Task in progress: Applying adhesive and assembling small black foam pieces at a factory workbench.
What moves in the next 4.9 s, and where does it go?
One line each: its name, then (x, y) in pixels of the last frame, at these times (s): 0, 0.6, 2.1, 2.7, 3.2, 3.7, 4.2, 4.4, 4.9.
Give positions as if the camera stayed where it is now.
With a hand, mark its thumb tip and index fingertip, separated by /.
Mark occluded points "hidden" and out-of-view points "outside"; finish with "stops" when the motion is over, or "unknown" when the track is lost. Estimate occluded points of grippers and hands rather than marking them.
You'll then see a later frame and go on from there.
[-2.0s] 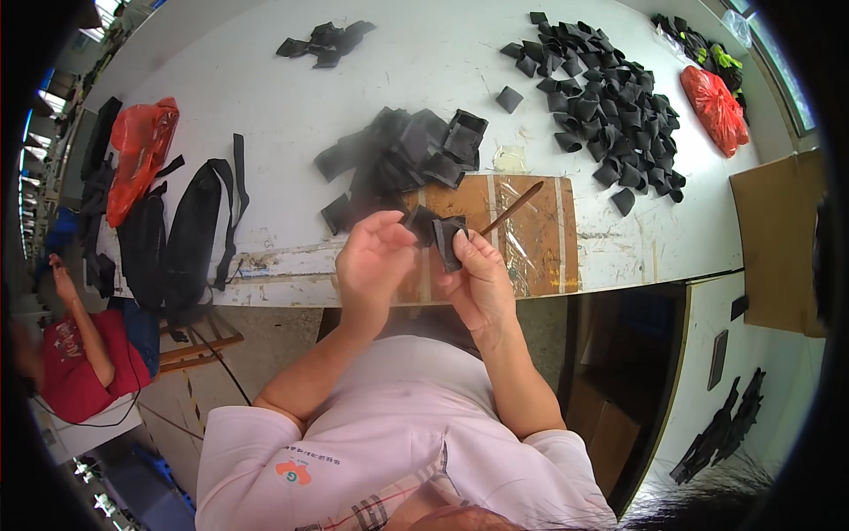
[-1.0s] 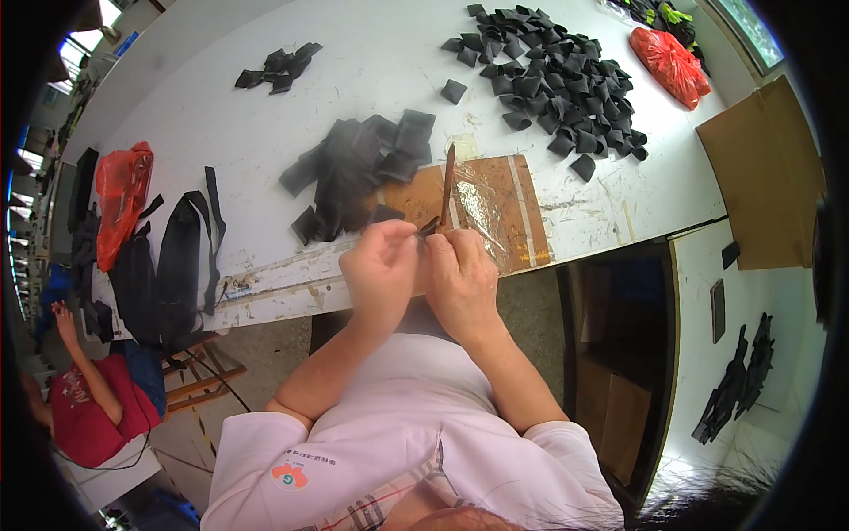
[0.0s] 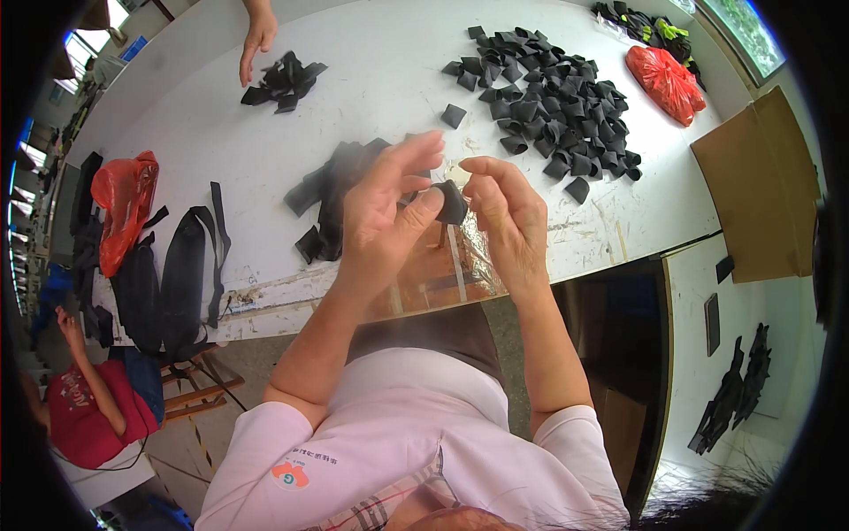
black fabric sleeve piece: hidden hidden (448, 275) (433, 245) (450, 245) (451, 208) (427, 191) (430, 190) (538, 113)
left hand: (445, 191)/(441, 152) (395, 192)/(412, 181) (421, 262)/(428, 258) (428, 257)/(427, 254) (426, 237)/(428, 220) (433, 194)/(433, 161) (384, 182)/(396, 173) (387, 184)/(400, 175) (410, 145)/(407, 135)
right hand: (461, 187)/(461, 185) (452, 212)/(461, 207) (463, 253)/(445, 260) (440, 265)/(444, 256) (466, 228)/(453, 244) (468, 182)/(461, 187) (446, 214)/(463, 188) (450, 211)/(458, 192) (515, 159)/(506, 161)

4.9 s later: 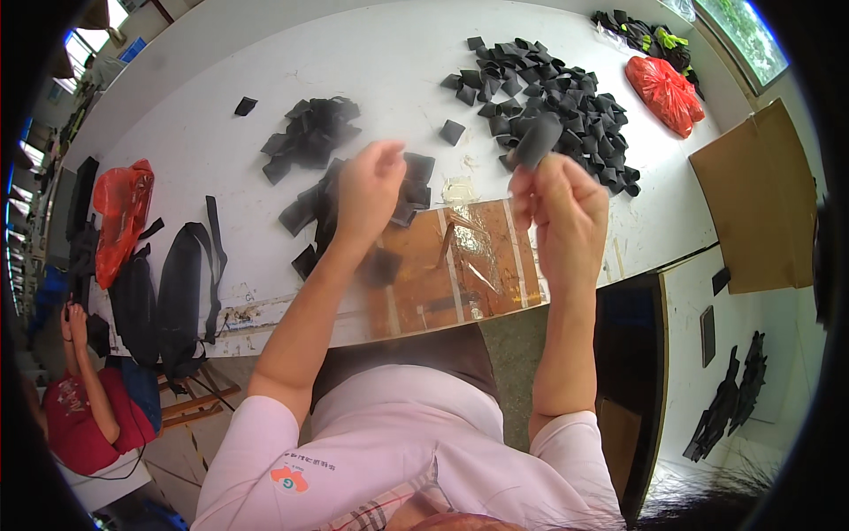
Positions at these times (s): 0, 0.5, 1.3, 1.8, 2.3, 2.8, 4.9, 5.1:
black fabric sleeve piece: (419, 167) (395, 153) (445, 310) (431, 266) (444, 273) (444, 236) hidden hidden
black fabric sleeve piece: hidden hidden (404, 202) (404, 202) (404, 202) hidden (439, 270) (432, 268)
left hand: (405, 167)/(402, 156) (386, 174)/(377, 173) (423, 291)/(430, 293) (424, 282)/(421, 277) (416, 265)/(420, 245) (435, 226)/(433, 187) (424, 291)/(422, 284) (423, 286)/(422, 281)
right hand: (512, 188)/(503, 190) (431, 290)/(435, 288) (444, 307)/(448, 301) (436, 284)/(443, 277) (458, 261)/(453, 278) (463, 219)/(457, 221) (453, 261)/(437, 271) (445, 259)/(430, 267)

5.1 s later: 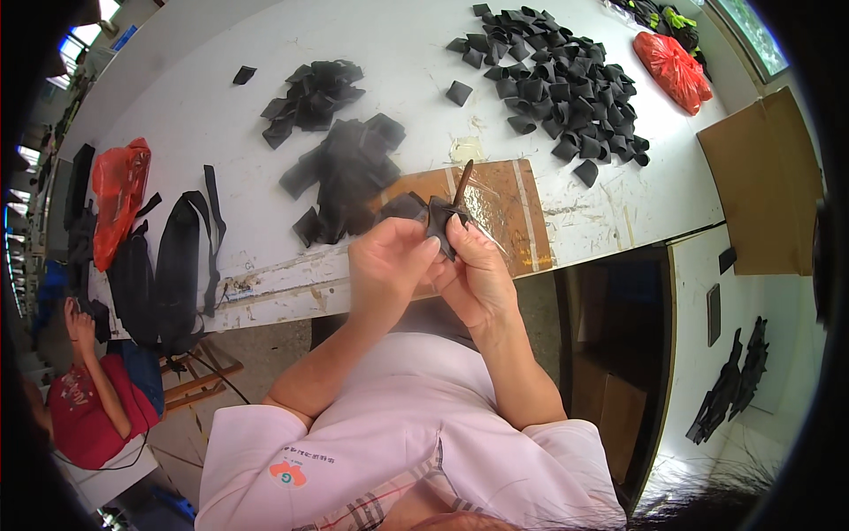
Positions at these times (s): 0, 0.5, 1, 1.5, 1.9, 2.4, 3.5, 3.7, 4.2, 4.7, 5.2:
black fabric sleeve piece: (444, 224) (440, 238) (445, 247) (439, 207) (448, 246) (449, 190) (442, 182) (436, 173) (442, 174) (443, 163) hidden
left hand: (434, 243)/(433, 238) (438, 254)/(430, 248) (435, 252)/(437, 253) (424, 226)/(422, 218) (435, 244)/(435, 224) (421, 170)/(441, 160) (417, 177)/(422, 171) (405, 170)/(412, 162) (439, 184)/(441, 177) (415, 192)/(426, 189) (404, 222)/(403, 218)
right hand: (458, 215)/(441, 224) (445, 247)/(455, 239) (437, 267)/(450, 248) (447, 244)/(454, 216) (463, 238)/(461, 237) (469, 157)/(468, 193) (460, 190)/(464, 180) (459, 189)/(463, 177) (467, 194)/(470, 187) (490, 154)/(492, 151) (456, 250)/(454, 254)

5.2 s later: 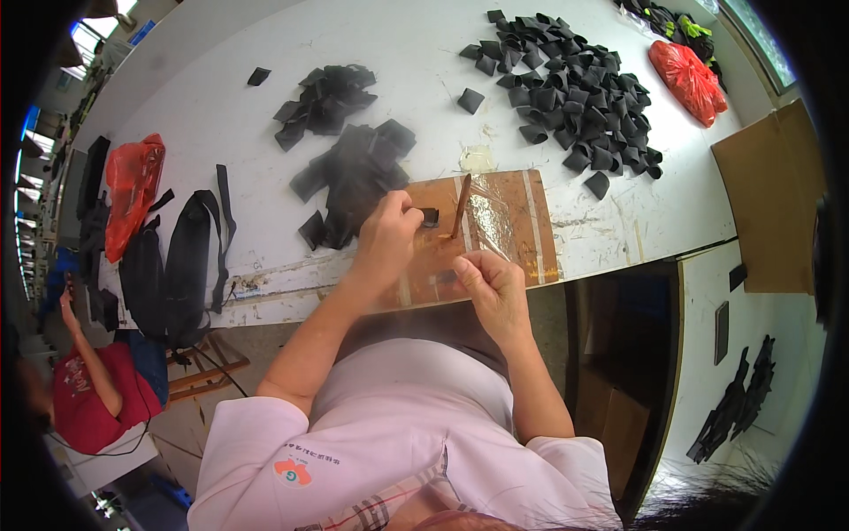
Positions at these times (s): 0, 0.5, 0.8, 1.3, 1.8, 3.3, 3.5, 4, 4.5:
black fabric sleeve piece: (424, 218) (449, 258) (441, 244) (447, 248) (455, 193) (447, 195) (444, 189) hidden hidden
left hand: (411, 228)/(409, 224) (421, 253)/(427, 242) (430, 258)/(429, 254) (435, 250)/(438, 231) (424, 179)/(441, 169) (430, 198)/(434, 185) (447, 193)/(455, 178) (414, 139)/(397, 130) (414, 216)/(415, 204)
right hand: (459, 258)/(458, 262) (455, 247)/(443, 246) (458, 249)/(465, 244) (465, 242)/(467, 244) (473, 155)/(465, 191) (472, 204)/(469, 189) (475, 202)/(472, 189) (516, 178)/(496, 187) (442, 234)/(430, 243)

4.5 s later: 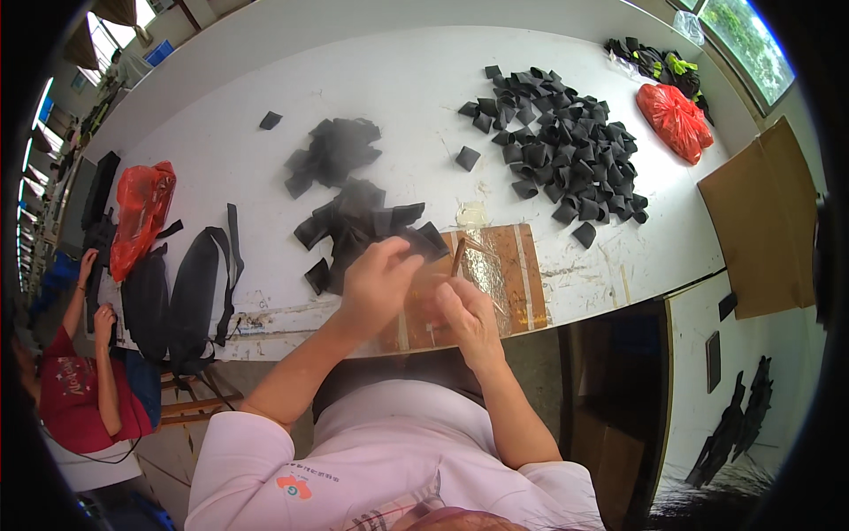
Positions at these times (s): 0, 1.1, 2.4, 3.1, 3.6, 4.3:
black fabric sleeve piece: (427, 243) (378, 260) (354, 263) (381, 277) (429, 302) (456, 247)
left hand: (414, 268)/(416, 256) (361, 245)/(364, 250) (353, 255)/(354, 260) (369, 274)/(369, 263) (409, 293)/(423, 272) (445, 235)/(452, 197)
right hand: (440, 285)/(428, 293) (383, 249)/(391, 242) (365, 253)/(372, 245) (391, 274)/(387, 277) (450, 282)/(451, 304) (480, 239)/(476, 244)

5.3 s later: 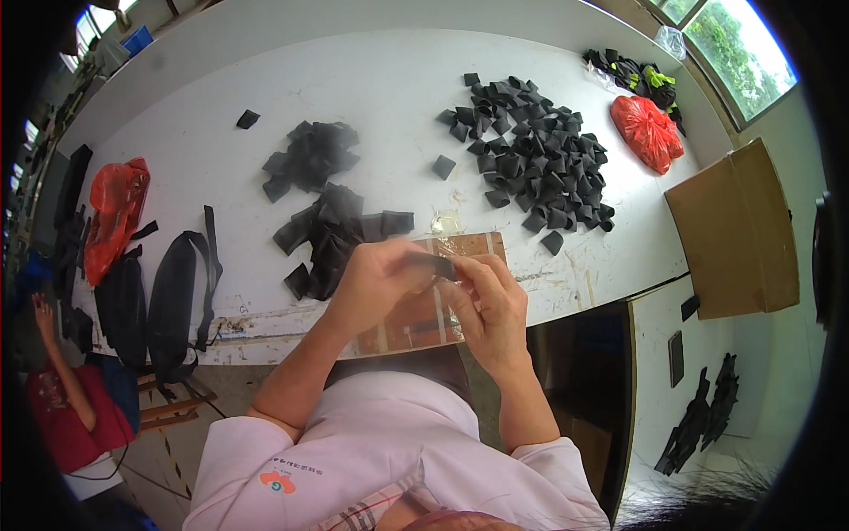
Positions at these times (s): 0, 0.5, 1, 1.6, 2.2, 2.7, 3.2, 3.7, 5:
black fabric sleeve piece: (398, 222) (404, 223) (399, 306) (421, 304) (421, 327) (435, 324) (430, 313) (431, 315) (432, 259)
left hand: (429, 268)/(431, 265) (395, 216)/(388, 211) (396, 289)/(404, 286) (411, 294)/(410, 296) (382, 300)/(382, 296) (413, 323)/(415, 320) (419, 323)/(415, 325) (419, 309)/(419, 295) (403, 249)/(412, 243)
right hand: (446, 288)/(455, 268) (534, 231)/(515, 233) (400, 318)/(416, 303) (420, 318)/(430, 300) (429, 324)/(438, 313) (442, 321)/(440, 318) (430, 326)/(443, 311) (442, 310)/(442, 301) (439, 280)/(453, 261)

